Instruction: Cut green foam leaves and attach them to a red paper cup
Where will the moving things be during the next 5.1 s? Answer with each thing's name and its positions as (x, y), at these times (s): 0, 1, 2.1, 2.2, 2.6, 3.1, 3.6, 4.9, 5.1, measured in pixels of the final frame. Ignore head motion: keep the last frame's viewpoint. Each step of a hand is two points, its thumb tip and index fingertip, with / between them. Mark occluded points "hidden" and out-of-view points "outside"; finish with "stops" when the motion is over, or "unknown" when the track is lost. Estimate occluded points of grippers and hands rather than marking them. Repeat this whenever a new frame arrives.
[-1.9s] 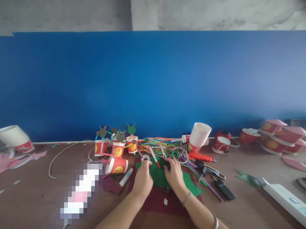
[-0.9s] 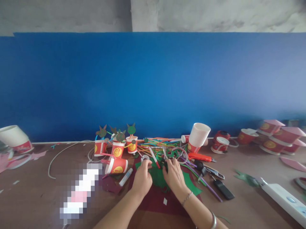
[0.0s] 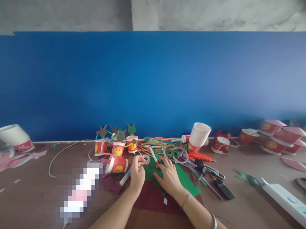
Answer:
black-handled scissors: (165, 157) (165, 157) (165, 157) (166, 161) (167, 161) (168, 161) (169, 160) (170, 163) (170, 163)
left hand: (141, 169)/(144, 160) (137, 164)/(138, 158) (145, 171)/(152, 161) (146, 172)/(152, 163) (142, 170)/(147, 158) (150, 172)/(156, 168) (161, 183)/(153, 175) (135, 158)/(133, 152) (135, 159)/(133, 152)
right hand: (157, 172)/(156, 169) (174, 158)/(172, 157) (168, 162)/(168, 161) (167, 163)/(166, 162) (170, 167)/(166, 161) (171, 166)/(167, 160) (171, 164)/(168, 160) (150, 181)/(145, 172) (156, 173)/(151, 170)

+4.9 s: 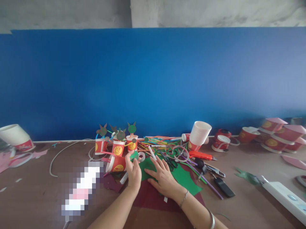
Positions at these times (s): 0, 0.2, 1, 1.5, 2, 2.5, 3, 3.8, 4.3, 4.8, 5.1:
red paper cup with pink pipe cleaner arms: (117, 163) (117, 163) (117, 163) (117, 163) (117, 163) (117, 163) (117, 163) (134, 164) (147, 160) (148, 165) (150, 161)
small green foam cutout: (134, 156) (135, 155) (148, 165) (147, 162) hidden hidden hidden hidden hidden hidden hidden
left hand: (135, 157)/(133, 151) (135, 158)/(134, 151) (146, 167)/(150, 158) (142, 161)/(146, 157) (142, 160)/(146, 157) (141, 161)/(145, 158) (140, 165)/(144, 158) (132, 168)/(139, 155) (149, 164)/(155, 158) (149, 166)/(149, 157) (139, 158)/(134, 147)
right hand: (151, 180)/(145, 171) (157, 171)/(151, 168) (167, 180)/(163, 180) (156, 177)/(153, 175) (152, 176)/(152, 178) (154, 177)/(152, 179) (161, 165)/(156, 166) (164, 165)/(159, 165) (165, 160)/(162, 159) (153, 155)/(149, 153) (159, 149)/(154, 150)

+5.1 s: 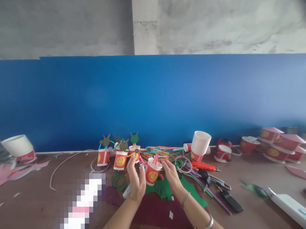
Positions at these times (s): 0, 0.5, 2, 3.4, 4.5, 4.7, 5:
red paper cup with pink pipe cleaner arms: (153, 173) (155, 183) (157, 182) stops
left hand: (142, 168)/(138, 158) (149, 165)/(154, 166) (151, 168)/(149, 173) (153, 169)/(152, 180) (153, 172)/(152, 182) (154, 174)/(151, 181) (155, 172)/(151, 177)
right hand: (162, 160)/(157, 161) (160, 161)/(157, 166) (158, 162)/(155, 167) (156, 164)/(154, 171) stops

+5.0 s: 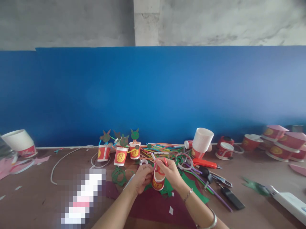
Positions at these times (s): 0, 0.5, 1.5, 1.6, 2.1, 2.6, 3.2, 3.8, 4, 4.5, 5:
red paper cup with pink pipe cleaner arms: (158, 180) (159, 180) (153, 189) (153, 188) (152, 181) (152, 181) (154, 174) (154, 183) (155, 186) (158, 183) (154, 186)
left hand: (155, 168)/(151, 173) (155, 166)/(149, 172) (146, 159)/(153, 164) (145, 159)/(154, 167) (141, 157)/(152, 158) (150, 169)/(153, 157) (150, 160)/(150, 163) (151, 165)/(152, 167) (152, 167)/(151, 171) (155, 163)/(156, 166) (153, 164)/(151, 170)
right hand: (157, 160)/(155, 166) (158, 158)/(156, 165) (153, 162)/(153, 173) (154, 161)/(153, 170) (160, 156)/(155, 156) (156, 160)/(154, 161) (159, 158)/(160, 161) (156, 162)/(155, 166) (155, 162)/(153, 166) (156, 160)/(156, 167) (153, 161)/(154, 165)

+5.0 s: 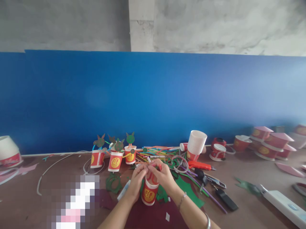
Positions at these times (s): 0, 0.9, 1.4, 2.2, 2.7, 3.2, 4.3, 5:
red paper cup with pink pipe cleaner arms: (150, 191) (152, 195) (148, 186) (150, 188) (155, 186) (141, 195) (143, 198) (143, 198)
short white tape strip: hidden hidden hidden hidden (169, 149) (164, 151) (155, 159) (155, 160)
left hand: (149, 169)/(147, 175) (151, 170)/(149, 174) (146, 167)/(141, 173) (141, 162)/(139, 161) (162, 187)/(165, 177) (142, 168)/(145, 167) (154, 173)/(157, 163) (154, 166)/(156, 164)
right hand: (149, 165)/(150, 169) (152, 171)/(153, 175) (161, 156)/(159, 158) (181, 168)/(179, 168) (169, 152)/(169, 154) (163, 158)/(164, 156) (162, 172)/(155, 168) (160, 168)/(156, 169)

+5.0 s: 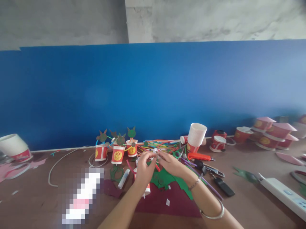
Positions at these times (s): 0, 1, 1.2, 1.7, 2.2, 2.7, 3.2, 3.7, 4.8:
red paper cup with pink pipe cleaner arms: (143, 186) (143, 186) (143, 186) (143, 186) (143, 186) (139, 183) (144, 169) (148, 169) (156, 172)
short white tape strip: (155, 152) (153, 151) (153, 151) (166, 149) hidden hidden hidden hidden hidden
left hand: (154, 158)/(156, 156) (152, 155)/(153, 158) (152, 155)/(153, 157) (141, 146)/(142, 147) (151, 152)/(153, 155) (137, 151)/(138, 144) (148, 153)/(142, 147) (151, 155)/(151, 152) (147, 158)/(151, 158)
right hand: (160, 159)/(156, 161) (159, 157)/(157, 164) (157, 156)/(152, 160) (169, 153)/(165, 154) (153, 155)/(154, 158) (145, 173)/(142, 160) (153, 164)/(147, 151) (159, 164)/(150, 147) (158, 157)/(159, 148)

